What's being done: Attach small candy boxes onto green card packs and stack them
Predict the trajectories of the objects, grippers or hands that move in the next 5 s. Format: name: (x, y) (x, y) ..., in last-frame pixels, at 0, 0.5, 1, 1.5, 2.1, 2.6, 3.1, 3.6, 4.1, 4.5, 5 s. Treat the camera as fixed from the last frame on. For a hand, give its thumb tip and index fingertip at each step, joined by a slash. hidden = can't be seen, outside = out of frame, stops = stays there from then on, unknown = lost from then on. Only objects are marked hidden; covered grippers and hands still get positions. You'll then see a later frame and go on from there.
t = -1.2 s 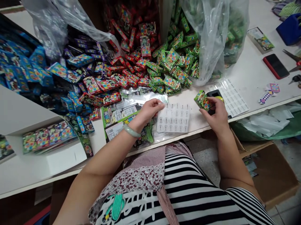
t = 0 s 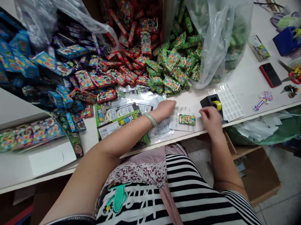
green and black card pack: hidden (127, 123) (125, 122) (130, 120) (132, 117) (132, 123) (130, 123) (137, 125) (135, 129) (131, 123) (121, 120)
left hand: (172, 108)/(173, 108) (115, 110)/(115, 104) (129, 134)/(122, 112) (136, 129)/(131, 108) (105, 124)/(101, 114) (136, 133)/(131, 111) (134, 130)/(129, 108) (142, 131)/(146, 119) (142, 130)/(143, 122) (136, 129)/(137, 115) (125, 130)/(117, 111)
right hand: (200, 112)/(200, 112) (177, 116)/(178, 116) (138, 120)/(139, 105) (145, 119)/(148, 103) (153, 113)/(161, 95) (142, 122)/(142, 106) (187, 108)/(190, 108) (123, 128)/(123, 130) (123, 127)/(124, 127) (121, 120)/(115, 105) (179, 76)/(182, 75)

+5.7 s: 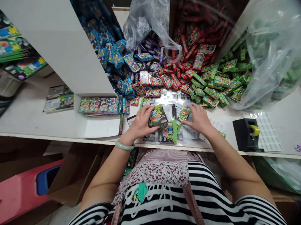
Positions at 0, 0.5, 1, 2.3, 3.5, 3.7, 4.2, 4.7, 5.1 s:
green and black card pack: (156, 116) (161, 119) (165, 126) (150, 116) (156, 121) (157, 124) (156, 119) (151, 117) (146, 115)
green candy box: (184, 114) (179, 114) (175, 123) hidden hidden hidden hidden hidden hidden
red candy box: hidden hidden hidden (181, 102) (172, 123) (172, 123) (166, 115) hidden hidden
left hand: (158, 126)/(157, 106) (162, 131)/(162, 109) (165, 137)/(166, 116) (155, 127)/(150, 107) (155, 131)/(155, 114) (156, 133)/(157, 115) (157, 130)/(155, 111) (153, 128)/(148, 109) (149, 126)/(143, 107)
right hand: (183, 117)/(186, 105) (181, 123)/(176, 108) (177, 133)/(171, 117) (183, 104)/(182, 96) (175, 130)/(165, 116) (176, 130)/(165, 116) (166, 124)/(161, 112) (154, 74)/(159, 69) (163, 68)/(164, 66)

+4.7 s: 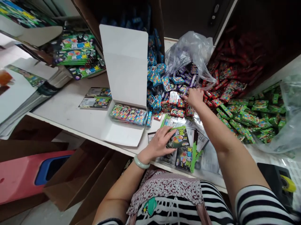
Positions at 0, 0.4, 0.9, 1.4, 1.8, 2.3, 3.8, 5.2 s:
green and black card pack: (177, 137) (173, 134) (174, 135) (172, 138) (178, 141) (180, 143) (169, 144) (181, 148)
purple candy box: hidden (191, 93) (199, 132) (198, 140) (205, 137) (197, 144) hidden hidden
blue candy box: hidden hidden hidden hidden hidden hidden (189, 122) (196, 148)
left hand: (176, 149)/(177, 130) (172, 146)/(172, 127) (174, 147)/(174, 128) (172, 149)/(173, 131) (176, 153)/(179, 133) (179, 156)/(181, 135) (168, 158)/(169, 136) (178, 160)/(182, 139)
right hand: (184, 96)/(188, 93) (195, 93)/(195, 92) (205, 130)/(202, 125) (202, 141)/(202, 134) (202, 146)/(201, 129) (198, 153)/(192, 136) (193, 122)/(194, 119) (201, 157)/(191, 144)

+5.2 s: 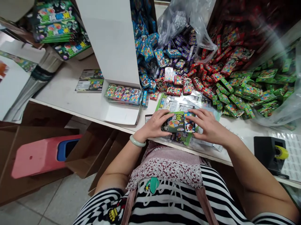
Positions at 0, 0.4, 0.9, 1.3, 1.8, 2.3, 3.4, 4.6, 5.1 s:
green and black card pack: (174, 122) (176, 121) (184, 116) (184, 132) (182, 136) (180, 138) (178, 141) (180, 135) (184, 135)
blue candy box: (190, 122) (189, 119) (194, 109) (188, 116) (184, 121) (182, 124) hidden hidden hidden
left hand: (172, 134)/(175, 114) (173, 133)/(175, 112) (188, 128)/(181, 105) (179, 126)/(177, 112) (178, 119)/(177, 116) (179, 120)/(176, 122) (180, 127)/(184, 127) (185, 122)/(182, 120) (185, 133)/(185, 124)
right hand: (194, 131)/(184, 118) (190, 131)/(184, 114) (195, 120)/(196, 110) (195, 120)/(199, 116) (194, 122)/(194, 118) (186, 121)/(190, 124) (162, 121)/(167, 122) (182, 116)/(186, 118) (183, 119)/(185, 119)

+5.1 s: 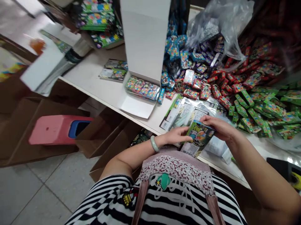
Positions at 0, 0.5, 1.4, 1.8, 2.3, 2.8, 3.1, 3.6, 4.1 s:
green and black card pack: (197, 138) (142, 86) stops
green and black card pack: hidden (193, 127) (193, 127) (195, 125) (206, 114) (198, 108) (196, 123) (203, 139) (203, 141)
left hand: (197, 137)/(199, 128) (137, 88)/(138, 82) (190, 138)/(191, 117) (190, 133)/(192, 116) (194, 116)/(198, 105) (190, 108)/(189, 104) (193, 111)/(191, 102) (198, 131)/(204, 114) (202, 122)/(202, 118)
right hand: (200, 123)/(201, 122) (206, 118)/(206, 117) (193, 123)/(199, 110) (199, 116)/(202, 114) (211, 111)/(207, 112) (196, 120)/(194, 113) (199, 128)/(198, 126) (212, 134)/(221, 123) (219, 129)/(219, 126)

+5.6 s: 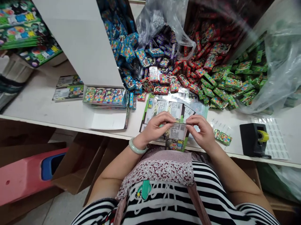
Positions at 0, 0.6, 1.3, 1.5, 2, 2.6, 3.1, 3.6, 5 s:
green and black card pack: (177, 136) (181, 132) (181, 131) (181, 131) (182, 133) (177, 133) (177, 133) (164, 117) (166, 113)
green candy box: hidden hidden hidden hidden hidden hidden hidden (223, 94) (191, 112)
left hand: (174, 124)/(176, 124) (175, 117)/(173, 117) (174, 118)/(173, 116) (175, 117)/(174, 116) (178, 119)/(178, 119) (177, 118)/(176, 119) (180, 119)/(176, 116) (152, 101)/(151, 98) (163, 124)/(165, 104)
right hand: (188, 125)/(187, 124) (233, 124)/(230, 123) (230, 128)/(228, 128) (233, 128)/(231, 129) (205, 120)/(206, 122) (178, 115)/(183, 117) (179, 115)/(182, 115) (216, 99)/(218, 92) (194, 106)/(192, 102)

